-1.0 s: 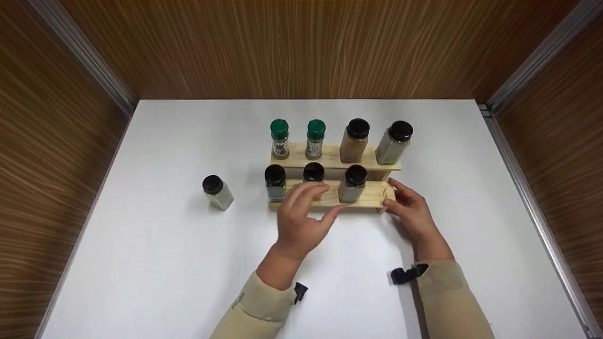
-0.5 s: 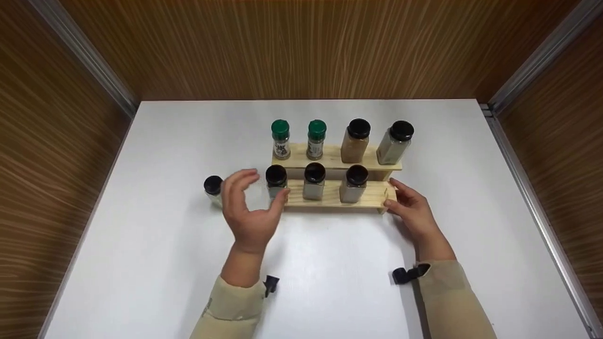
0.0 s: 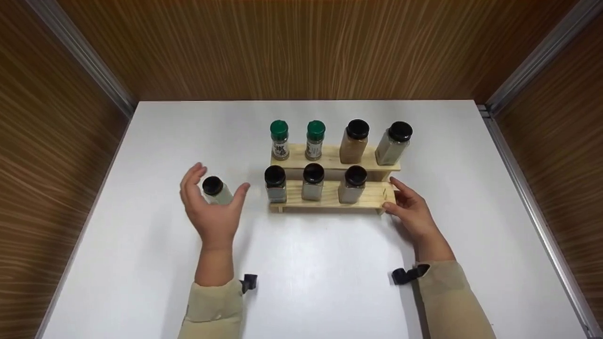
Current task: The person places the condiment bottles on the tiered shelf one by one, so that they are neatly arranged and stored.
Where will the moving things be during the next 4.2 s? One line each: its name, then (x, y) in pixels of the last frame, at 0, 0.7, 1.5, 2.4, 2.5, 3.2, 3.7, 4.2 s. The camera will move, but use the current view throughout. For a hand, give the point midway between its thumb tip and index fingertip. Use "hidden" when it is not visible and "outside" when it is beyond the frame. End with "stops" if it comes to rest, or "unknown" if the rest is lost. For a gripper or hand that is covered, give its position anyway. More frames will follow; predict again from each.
black-capped spice bottle with pale powder: (218, 192) (218, 192) (222, 195) (225, 199) (226, 199) (225, 188) (249, 182) (285, 171)
left hand: (233, 173) (219, 184) (227, 190) (231, 196) (231, 196) (230, 185) (252, 178) (290, 167)

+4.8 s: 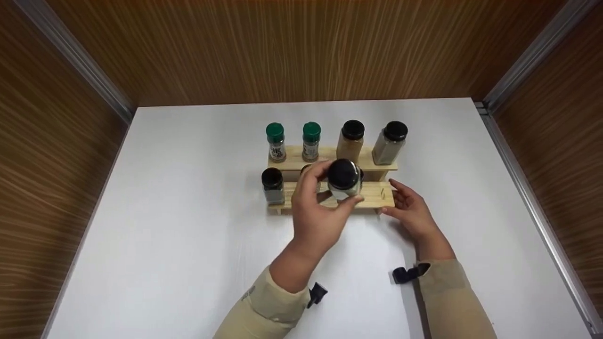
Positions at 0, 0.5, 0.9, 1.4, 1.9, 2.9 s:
black-capped spice bottle with pale powder: (344, 181) (374, 189) (396, 201) (399, 197) (398, 192) (393, 185)
left hand: (353, 176) (384, 185) (403, 196) (405, 193) (401, 188) (401, 197)

